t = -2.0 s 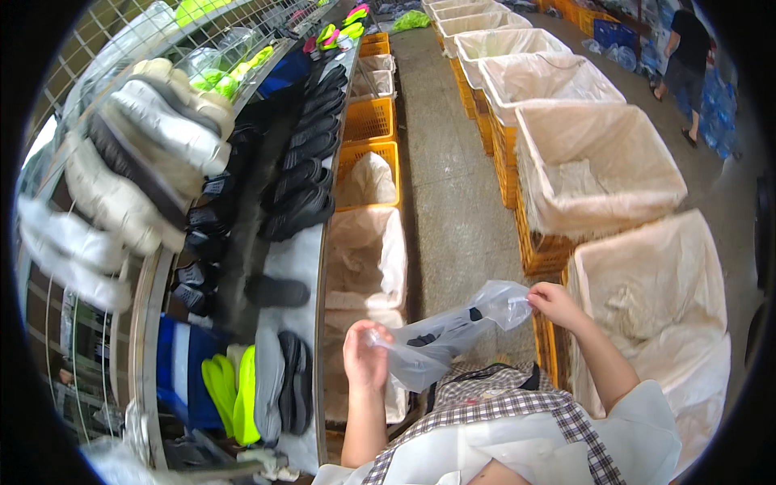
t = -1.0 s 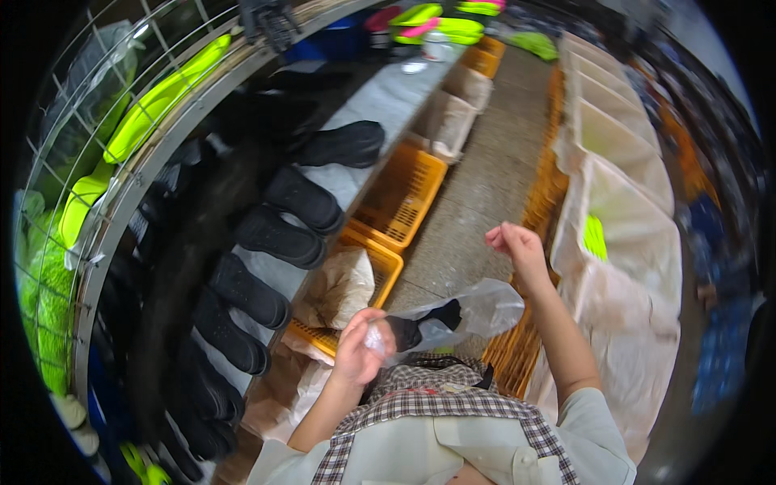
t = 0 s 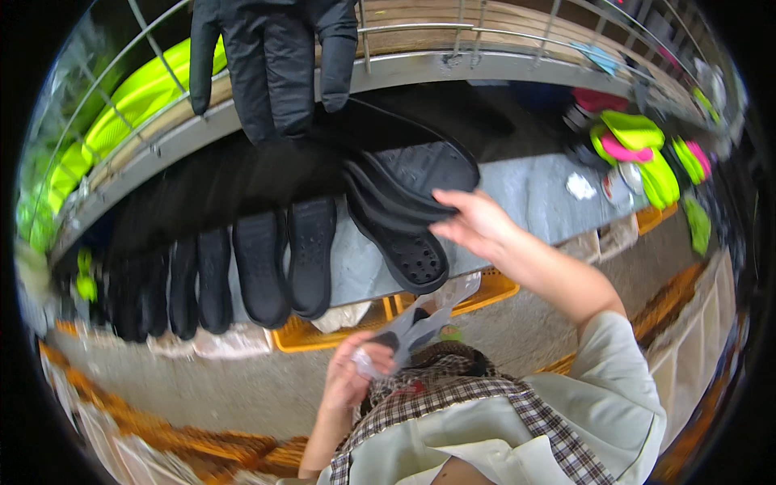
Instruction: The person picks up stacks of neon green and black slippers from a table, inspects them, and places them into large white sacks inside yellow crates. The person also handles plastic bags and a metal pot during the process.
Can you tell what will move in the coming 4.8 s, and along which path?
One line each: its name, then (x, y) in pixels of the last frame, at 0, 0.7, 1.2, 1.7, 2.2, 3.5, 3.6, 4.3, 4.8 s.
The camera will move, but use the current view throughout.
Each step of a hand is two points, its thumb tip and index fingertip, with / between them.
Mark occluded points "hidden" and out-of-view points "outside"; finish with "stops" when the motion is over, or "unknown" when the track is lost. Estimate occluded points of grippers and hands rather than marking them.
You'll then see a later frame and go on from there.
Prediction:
clear plastic bag with black item: (415, 323) (455, 325) (387, 363) (364, 380) (393, 377) hidden hidden (395, 359) (314, 430)
stack of black slipper soles: (406, 184) (332, 411) (330, 434) (329, 434) (327, 455) (380, 406) (378, 402) (362, 428) (333, 481)
small stack of black perforated soles: (406, 249) (406, 249) (406, 249) (406, 249) (406, 249) (406, 249) (406, 249) (399, 200) (372, 195)
left hand: (349, 363)/(370, 332) (318, 417)/(319, 381) (330, 436)/(318, 405) (340, 446)/(310, 423) (320, 455)/(318, 422) (340, 451)/(347, 400) (358, 429)/(357, 391) (337, 455)/(331, 416) outside/(298, 476)
right hand: (438, 194)/(428, 190) (451, 405)/(389, 361) (394, 423)/(350, 400) (402, 438)/(345, 399) (407, 457)/(337, 426) (324, 385)/(305, 376) (301, 397)/(296, 388) (367, 163)/(365, 147) (354, 123)/(346, 125)

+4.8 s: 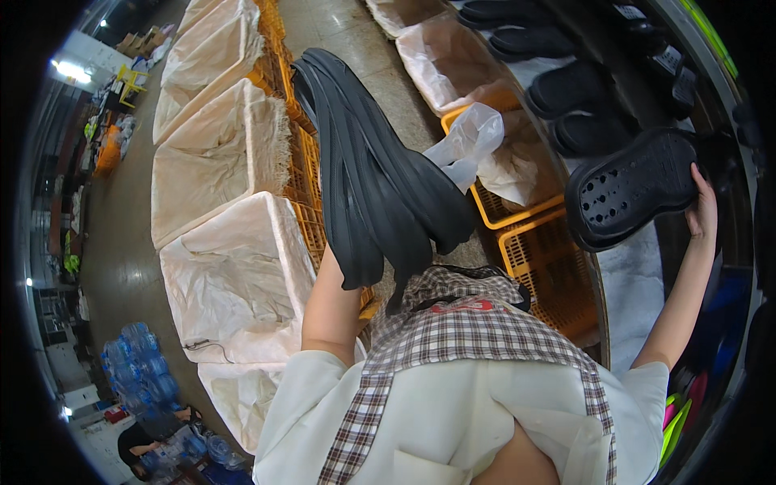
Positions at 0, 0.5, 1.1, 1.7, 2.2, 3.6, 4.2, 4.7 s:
clear plastic bag with black item: (464, 145) (343, 104) (366, 12) outside outside outside outside outside
stack of black slipper soles: (373, 176) (308, 150) (309, 67) (286, 0) outside outside outside outside
small stack of black perforated soles: (633, 188) (526, 121) hidden hidden hidden hidden hidden hidden
left hand: (348, 151)/(378, 133) (272, 140)/(303, 121) (315, 44)/(329, 40) outside outside outside outside outside
right hand: (695, 165)/(687, 157) (584, 23)/(576, 24) (324, 13)/(332, 2) outside outside outside outside outside

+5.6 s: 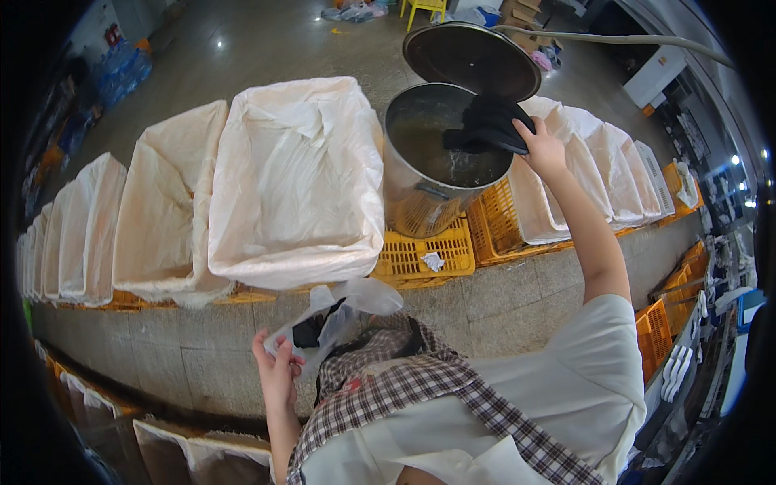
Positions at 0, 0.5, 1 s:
clear plastic bag with black item: (333, 318) (280, 339) (228, 388)
stack of black slipper soles: (491, 126) (495, 131) (267, 314)
left hand: (284, 342)/(266, 330) (220, 361)/(212, 344) (163, 390)/(167, 367)
right hand: (531, 148)/(516, 120) (537, 145)/(548, 125) (325, 291)/(315, 264)

